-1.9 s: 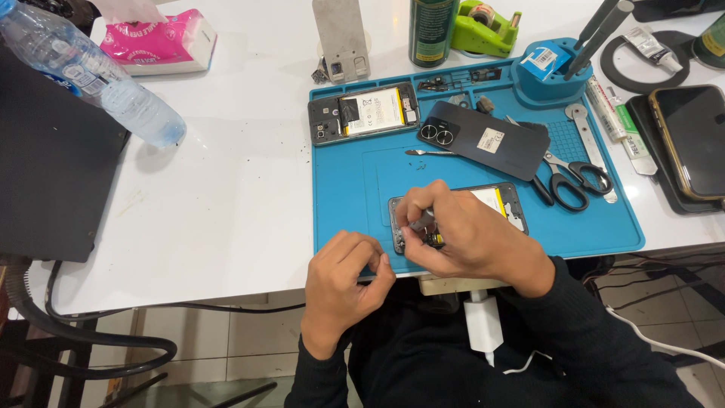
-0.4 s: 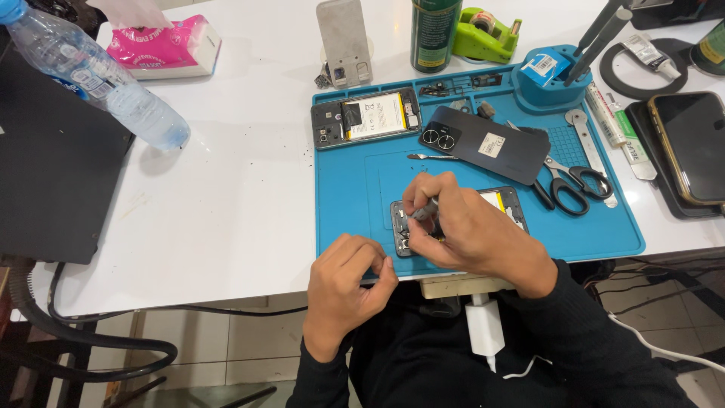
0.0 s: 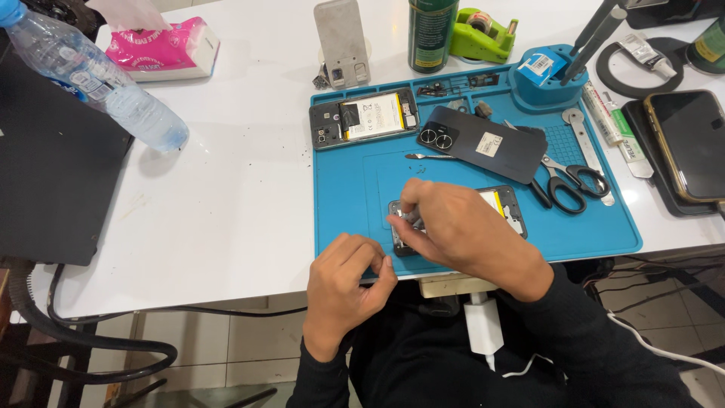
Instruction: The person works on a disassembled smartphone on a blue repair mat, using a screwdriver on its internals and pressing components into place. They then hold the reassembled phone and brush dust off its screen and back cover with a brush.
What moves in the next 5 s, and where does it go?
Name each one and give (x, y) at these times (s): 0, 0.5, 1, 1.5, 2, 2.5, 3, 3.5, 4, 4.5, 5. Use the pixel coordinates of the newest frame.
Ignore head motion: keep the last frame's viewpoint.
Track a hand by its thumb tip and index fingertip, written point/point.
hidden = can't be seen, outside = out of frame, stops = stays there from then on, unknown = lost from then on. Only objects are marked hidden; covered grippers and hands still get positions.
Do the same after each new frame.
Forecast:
silver precision screwdriver: (410, 214) (411, 216) (411, 212) (411, 209) (421, 207) (419, 210) (418, 213) (416, 217) (428, 213) (449, 201) (448, 200)
left hand: (386, 258)/(375, 267) (361, 223)/(365, 192) (348, 217)/(377, 234) (380, 219)/(382, 231) (394, 222)/(404, 221) (396, 223)/(405, 219) (382, 221)/(388, 243) (380, 225)/(372, 258) (400, 227)/(410, 211) (414, 232)/(423, 211) (415, 235)/(426, 215)
right hand: (395, 225)/(408, 206) (397, 232)/(405, 202) (400, 219)/(375, 182) (398, 227)/(395, 198) (411, 226)/(411, 202) (410, 227)/(410, 206) (404, 225)/(401, 195) (401, 241)/(394, 203) (420, 226)/(427, 205) (436, 207)/(446, 193) (434, 207)/(444, 193)

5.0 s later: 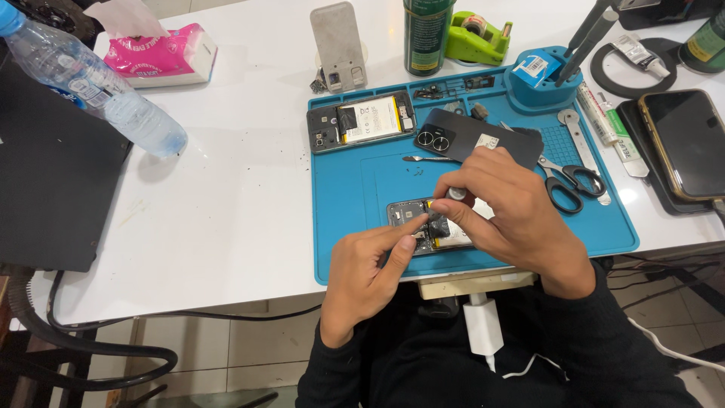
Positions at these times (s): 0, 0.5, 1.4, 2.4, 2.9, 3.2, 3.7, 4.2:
silver precision screwdriver: (446, 202) (447, 200) (443, 196) (444, 192) (442, 185) (440, 185) (435, 183) (435, 182)
left hand: (414, 237)/(425, 216) (415, 236)/(424, 213) (403, 225)/(404, 242) (410, 223)/(422, 198) (416, 226)/(421, 196) (415, 229)/(419, 197) (412, 225)/(419, 191) (403, 219)/(422, 218)
right hand: (433, 208)/(443, 195) (431, 208)/(441, 195) (430, 209)/(432, 192) (429, 206)/(433, 191) (429, 194)/(433, 178) (427, 194)/(432, 178) (420, 192)/(426, 177) (421, 188)/(424, 173)

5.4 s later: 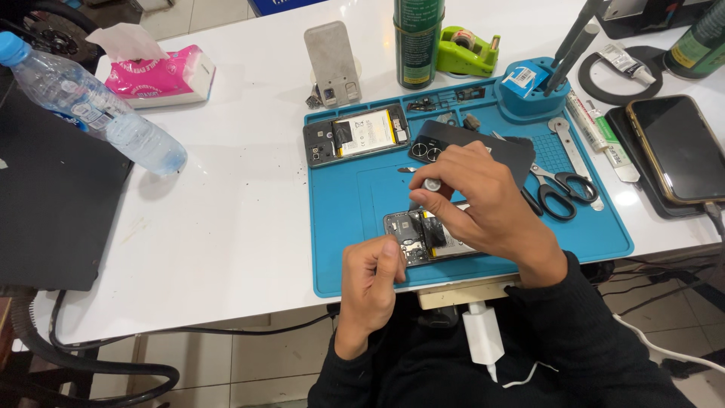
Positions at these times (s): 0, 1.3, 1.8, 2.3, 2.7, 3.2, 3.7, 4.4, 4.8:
silver precision screwdriver: (429, 192) (414, 187) (414, 190) (409, 196) (408, 196) (400, 195) (402, 201) (528, 177) (574, 180)
left hand: (392, 239)/(395, 277) (374, 232)/(386, 264) (347, 238)/(374, 282) (345, 242)/(374, 283) (347, 242)/(375, 283) (360, 230)/(378, 252) (358, 239)/(366, 278) (393, 240)/(390, 271) (427, 260)/(417, 251)
right hand: (412, 200)/(416, 188) (402, 193)/(400, 173) (402, 197)/(405, 183) (396, 205)/(398, 193) (395, 204)/(397, 193) (386, 204)/(389, 187) (389, 211)/(389, 195) (546, 170)/(530, 157) (567, 191)/(557, 185)

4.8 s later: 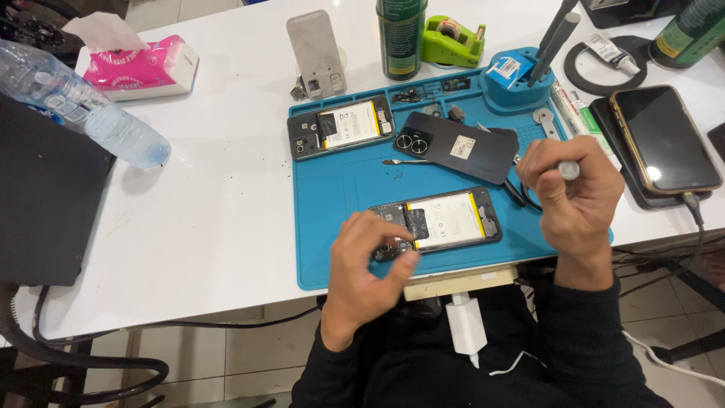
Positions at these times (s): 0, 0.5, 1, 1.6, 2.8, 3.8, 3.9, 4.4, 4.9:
opened black smartphone with exposed battery: (435, 223) (435, 223) (429, 225) (430, 208) (430, 212) (348, 219) (344, 219) (354, 237) (371, 254)
silver precision screwdriver: (557, 171) (535, 192) (504, 195) (476, 199) (461, 177) (453, 210) (463, 200) (469, 221) (427, 217)
left hand: (413, 252)/(403, 242) (426, 262)/(381, 188) (397, 264)/(368, 207) (394, 236)/(364, 190) (362, 204)/(337, 175) (339, 219)/(341, 172) (332, 228)/(343, 176) (329, 230)/(362, 189) (326, 217)/(368, 177)
right hand: (550, 182)/(542, 176) (509, 194)/(505, 174) (437, 257)/(442, 192) (441, 222)/(450, 185) (446, 180)/(445, 182) (391, 282)/(374, 251) (389, 269)/(390, 246) (430, 208)/(428, 186) (389, 209)/(390, 196)

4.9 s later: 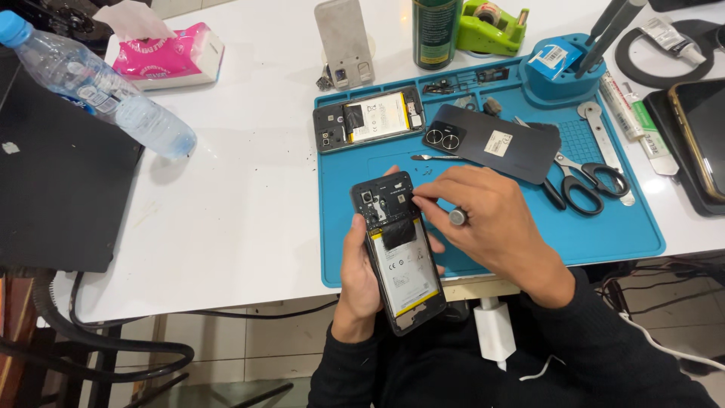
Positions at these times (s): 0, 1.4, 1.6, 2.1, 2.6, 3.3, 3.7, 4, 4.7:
opened black smartphone with exposed battery: (398, 252) (372, 244) (383, 247) (396, 253) (397, 255) (380, 246) (388, 248) stops
silver precision screwdriver: (458, 215) (443, 203) (461, 199) (453, 199) (457, 191) (444, 194) (442, 199) (470, 189) (433, 232)
left hand: (351, 212)/(394, 171) (317, 219)/(352, 167) (336, 217)/(372, 169) (360, 222)/(409, 192) (360, 222)/(412, 198) (336, 220)/(365, 168) (347, 219)/(376, 171) stops
right hand: (417, 205)/(418, 192) (434, 212)/(430, 197) (425, 193)/(421, 177) (415, 190)/(421, 182) (422, 196)/(434, 186) (427, 196)/(426, 184) (424, 202)/(428, 194) (449, 178)/(462, 164) (433, 270)/(421, 216)

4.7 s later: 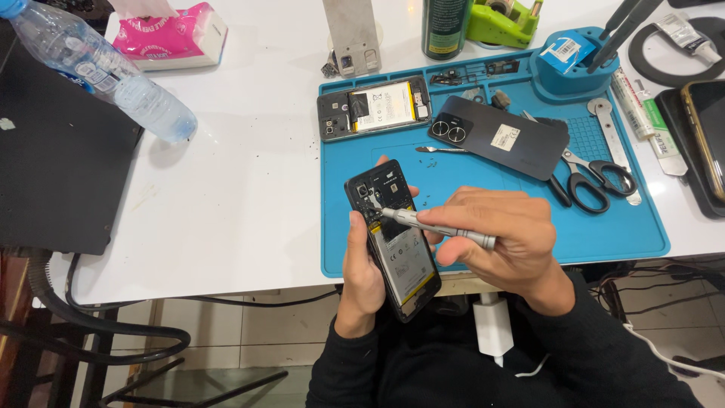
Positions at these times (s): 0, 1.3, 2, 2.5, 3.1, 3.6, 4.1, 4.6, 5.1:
opened black smartphone with exposed battery: (393, 240) (394, 242) (398, 245) (400, 244) (397, 241) (391, 244) (377, 234) (345, 224) (337, 233)
silver precision screwdriver: (436, 226) (417, 213) (402, 186) (399, 192) (376, 202) (353, 213) (455, 175) (456, 194) (493, 183)
left hand: (347, 211)/(382, 165) (356, 208)/(393, 174) (365, 210)/(400, 173) (367, 209)/(400, 171) (361, 211)/(395, 177) (352, 212)/(382, 171) (317, 207)/(356, 156) (279, 217)/(303, 154) (272, 235)/(288, 166)
right hand: (435, 263)/(424, 209) (406, 229)/(408, 196) (382, 206)/(386, 183) (382, 205)/(388, 199) (370, 214)/(380, 198) (366, 225)/(367, 199) (449, 192)/(448, 170) (461, 208)/(458, 190) (488, 195)/(489, 177)

